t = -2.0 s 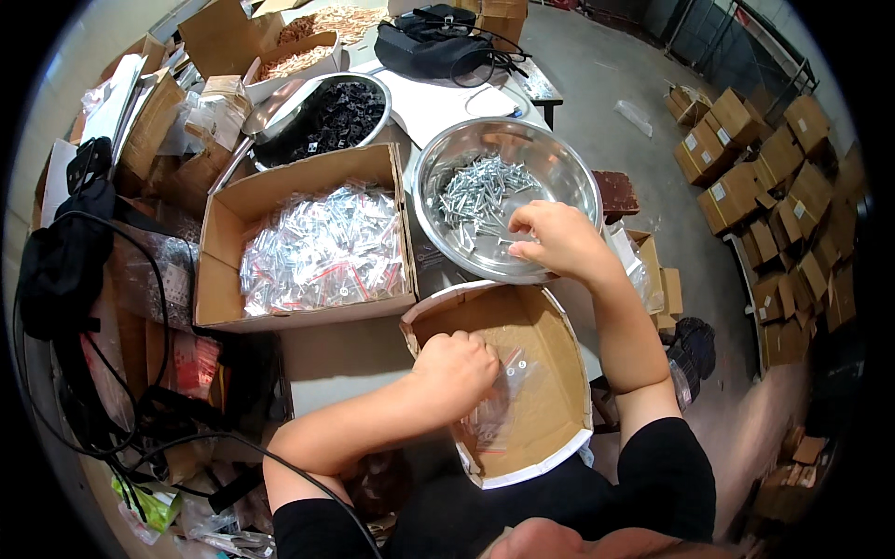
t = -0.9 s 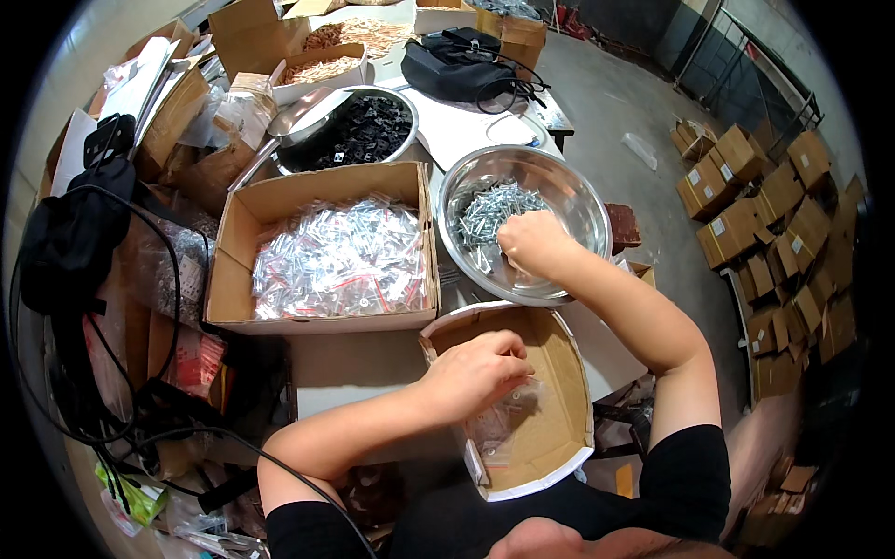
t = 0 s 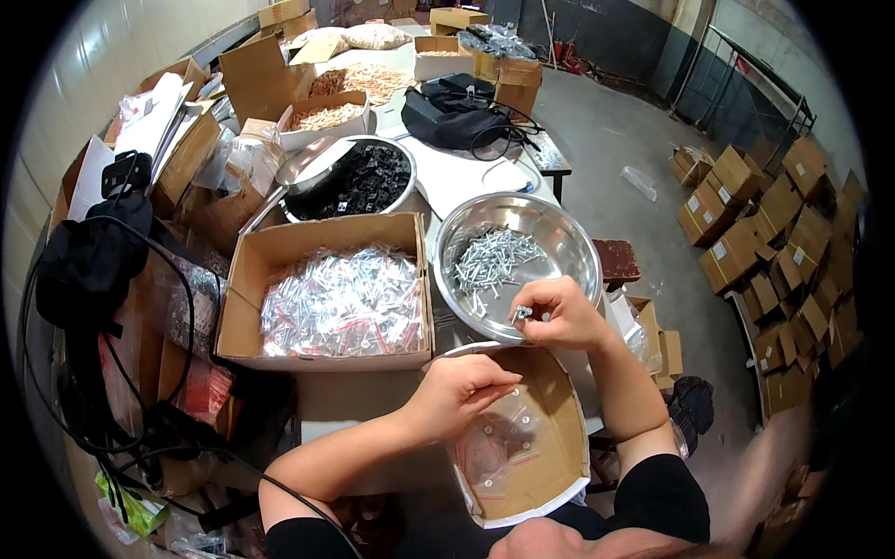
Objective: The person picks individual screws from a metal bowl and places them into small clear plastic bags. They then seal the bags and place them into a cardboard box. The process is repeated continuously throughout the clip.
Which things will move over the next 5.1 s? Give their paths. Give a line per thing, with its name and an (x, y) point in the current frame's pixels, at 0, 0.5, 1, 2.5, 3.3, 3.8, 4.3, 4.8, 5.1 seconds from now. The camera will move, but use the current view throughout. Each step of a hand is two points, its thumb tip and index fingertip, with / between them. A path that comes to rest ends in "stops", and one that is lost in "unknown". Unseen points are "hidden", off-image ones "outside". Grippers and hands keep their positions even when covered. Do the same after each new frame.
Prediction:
small clear zip bag: (509, 401) (497, 402) (498, 399) (500, 390) (491, 399) (489, 400) (487, 396) stops
bunch of silver screws: (522, 314) (515, 313) (515, 310) (524, 333) (498, 387) (486, 392) stops
left hand: (514, 389)/(510, 383) (504, 388)/(502, 383) (501, 387)/(505, 374) (502, 388)/(504, 380) (515, 410)/(508, 382) (514, 411)/(500, 382) (521, 412)/(517, 385) stops
right hand: (520, 326)/(515, 315) (514, 325)/(506, 312) (515, 322)/(508, 315) (521, 345)/(516, 342) (502, 395)/(493, 388) (504, 399)/(493, 390) (506, 391)/(495, 378) (506, 397)/(496, 383) (498, 386)/(492, 376)

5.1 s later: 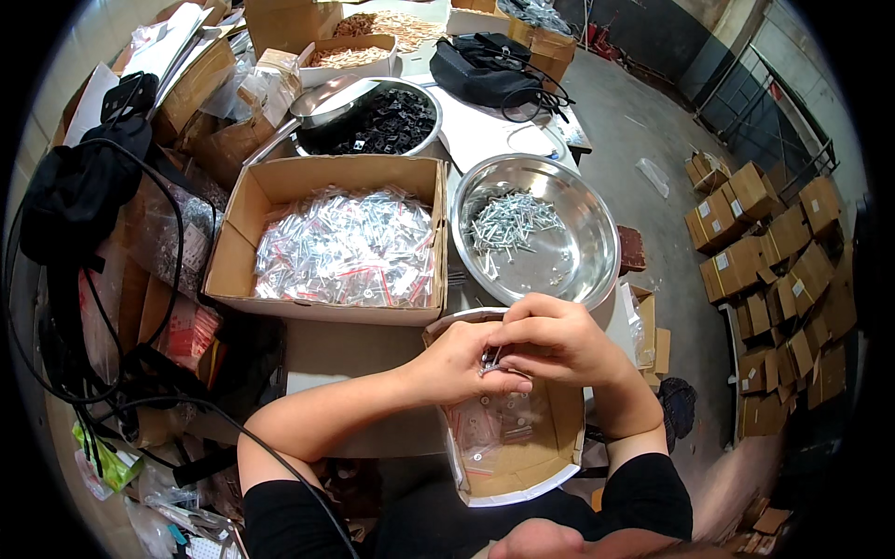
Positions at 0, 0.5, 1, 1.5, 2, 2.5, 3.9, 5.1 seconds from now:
small clear zip bag: (491, 362) (492, 363) (494, 368) (493, 360) (492, 361) (501, 357) (500, 335) (516, 329)
bunch of silver screws: (489, 361) (490, 362) (493, 366) (492, 359) (496, 357) (500, 354) (499, 336) (516, 333)
left hand: (524, 391)/(523, 355) (521, 392)/(522, 358) (526, 397)/(516, 360) (523, 394)/(528, 354) (520, 398)/(524, 348) (524, 384)/(514, 333) (520, 351)/(513, 326) (502, 323)/(511, 315)
right hand: (507, 357)/(503, 346) (515, 367)/(509, 354) (511, 366)/(497, 348) (506, 360)/(510, 345) (503, 362)/(504, 346) (514, 344)/(516, 336) (517, 349)/(517, 334) (541, 327)/(544, 303)

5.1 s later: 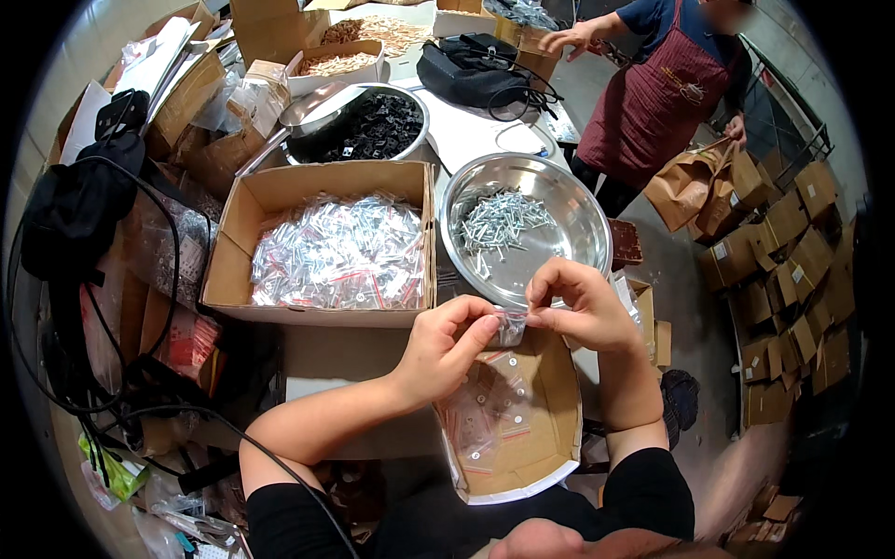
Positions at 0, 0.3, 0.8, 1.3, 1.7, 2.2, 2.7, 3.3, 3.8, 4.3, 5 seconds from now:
small clear zip bag: (508, 327) (508, 334) (496, 338) (501, 340) (500, 338) (506, 328) (499, 329) (506, 339) (506, 356) hidden hidden
bunch of silver screws: (508, 331) (509, 336) (496, 339) (502, 342) (500, 342) (506, 333) (499, 331) (506, 343) (505, 359) hidden hidden
small clear zip bag: hidden hidden hidden hidden hidden hidden hidden hidden hidden (511, 374) (505, 345)
left hand: (493, 322)/(502, 313) (499, 332)/(501, 324) (487, 342)/(491, 333) (480, 344)/(490, 327) (489, 326)/(490, 323) (488, 321)/(491, 319) (478, 319)/(492, 316) (490, 323)/(495, 313) (494, 339)/(486, 341) (497, 372)/(504, 355) (497, 357)/(490, 349)
right hand: (533, 324)/(534, 300) (525, 330)/(527, 311) (519, 332)/(521, 316) (516, 328)/(519, 314) (518, 321)/(519, 308) (514, 338)/(513, 299) (524, 338)/(531, 333) (518, 328)/(518, 325) (512, 349)/(519, 341) (501, 316)/(504, 299) (508, 331)/(502, 306)

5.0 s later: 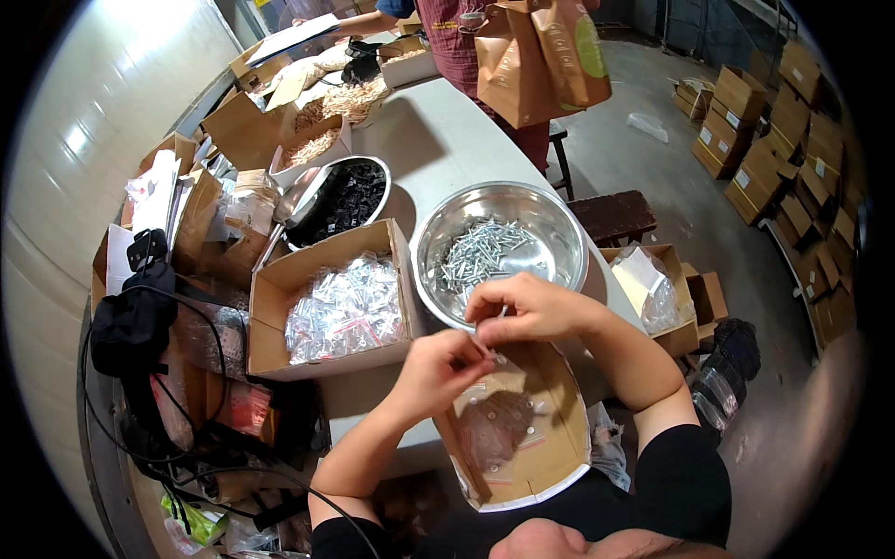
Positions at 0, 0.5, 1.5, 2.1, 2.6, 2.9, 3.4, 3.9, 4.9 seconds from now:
small clear zip bag: (489, 355) (482, 350) (500, 361) (506, 381) (512, 369) (509, 379) (492, 363) (488, 357) (486, 358)
left hand: (488, 367)/(479, 361) (472, 348)/(467, 345) (492, 362)/(494, 354) (512, 371)/(510, 365) (511, 370)/(510, 364) (513, 371)/(503, 366) (514, 371)/(493, 368) stops
right hand: (483, 342)/(477, 321) (483, 352)/(483, 334) (510, 350)/(507, 342) (499, 270)/(509, 260) (520, 260)/(520, 255) (508, 264)/(509, 259) (519, 276)/(520, 270) (515, 275)/(515, 267) (506, 271)/(512, 268)

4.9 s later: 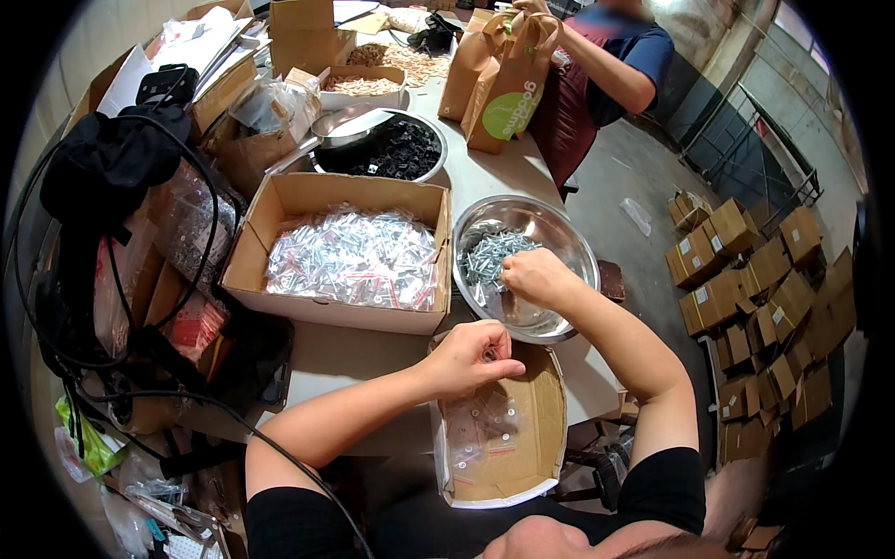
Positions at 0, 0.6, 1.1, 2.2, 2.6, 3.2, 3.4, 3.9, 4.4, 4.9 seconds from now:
small clear zip bag: (494, 355) (490, 352) (490, 355) (489, 349) (493, 353) (482, 355) (479, 356) (507, 332) (502, 335) hidden
bunch of silver screws: (503, 282) (520, 312) (494, 348) (486, 349) (489, 354) (481, 357) (478, 359) (507, 335) (500, 342) hidden
left hand: (520, 370)/(498, 362) (518, 367)/(501, 361) (517, 367)/(510, 352) (514, 375)/(504, 364) (515, 372)/(514, 363) (480, 307)/(510, 355) (473, 304)/(509, 344) (503, 333)/(500, 320) (492, 321)/(487, 322) (471, 389)/(470, 378)
right hand: (513, 284)/(518, 283) (521, 320)/(514, 312) (501, 357)/(493, 344) (513, 327)/(503, 313) (513, 341)/(506, 328) (502, 355)/(495, 335) (498, 354)/(496, 337) (516, 334)/(518, 323) (515, 340)/(520, 333) (508, 296)/(513, 293)

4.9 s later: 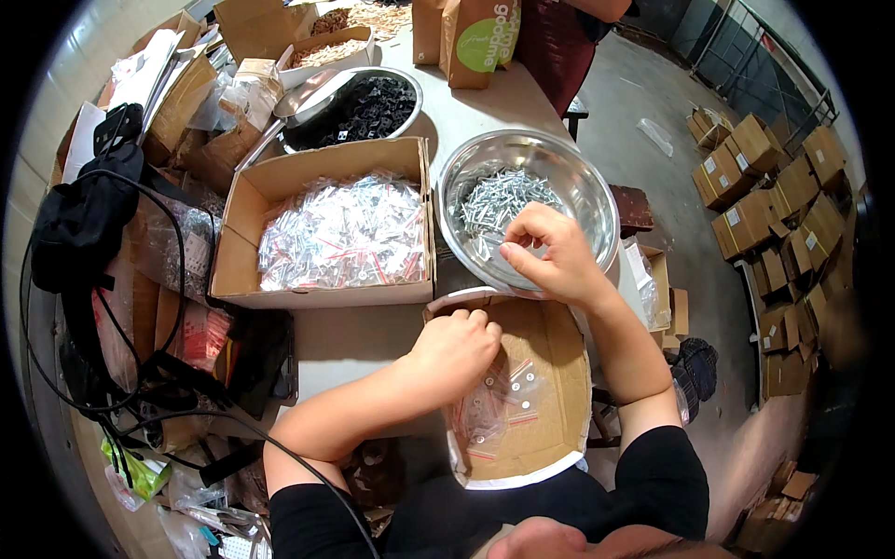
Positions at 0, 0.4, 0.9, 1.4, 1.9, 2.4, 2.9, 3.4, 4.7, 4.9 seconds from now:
small clear zip bag: (492, 361) (508, 297) (498, 283) (498, 309) (512, 326) (533, 374) (527, 354) (514, 334) (512, 329) (512, 321)
bunch of silver screws: hidden hidden hidden hidden hidden hidden hidden (538, 231) (534, 243) (531, 290)
left hand: (484, 355)/(482, 343) (502, 323)/(495, 314) (483, 285)/(484, 280) (492, 296)/(479, 301) (506, 309)/(495, 314) (538, 357)/(532, 355) (540, 347)/(517, 350) (544, 344)/(521, 341) (540, 344)/(512, 338) (537, 335)/(523, 327)
right hand: (508, 249)/(514, 243) (509, 280)/(510, 262) (513, 305)/(519, 301) (509, 306)/(511, 304) (534, 227)/(540, 219) (538, 236)/(541, 226) (513, 228)/(518, 224) (542, 229)/(542, 224) (538, 254)/(539, 239) (529, 297)/(524, 290)

